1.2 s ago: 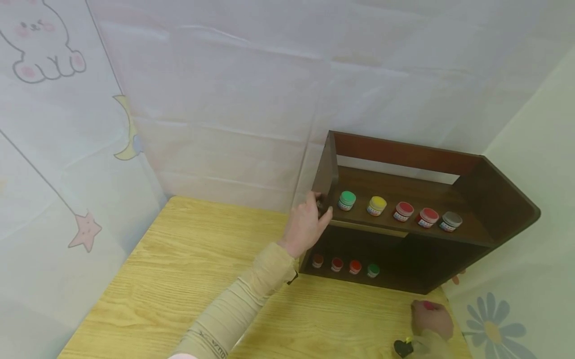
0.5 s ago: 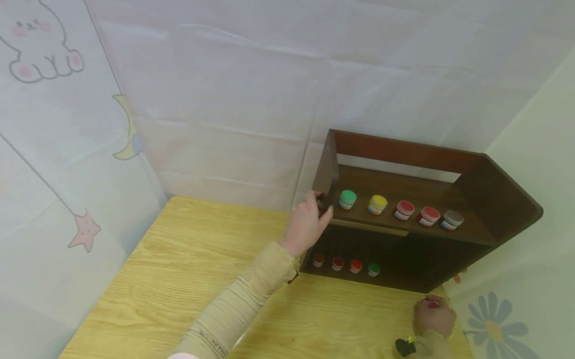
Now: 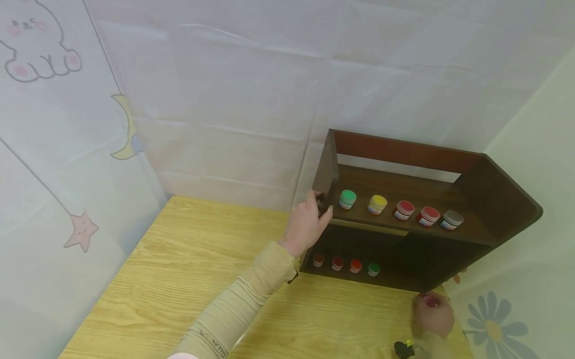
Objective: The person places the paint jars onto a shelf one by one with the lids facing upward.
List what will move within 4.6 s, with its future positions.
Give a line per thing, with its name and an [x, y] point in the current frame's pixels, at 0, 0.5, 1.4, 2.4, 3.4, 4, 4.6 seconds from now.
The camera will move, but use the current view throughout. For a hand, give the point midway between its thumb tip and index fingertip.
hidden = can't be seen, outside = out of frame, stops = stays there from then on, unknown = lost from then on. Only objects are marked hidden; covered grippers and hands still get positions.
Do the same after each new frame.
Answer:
paint jar with magenta lid: [431, 301] [426, 295] [422, 271] [410, 266] [397, 276] [394, 274] [393, 273]
right hand: [433, 298] [428, 292] [425, 266] [410, 263] [401, 274] stops

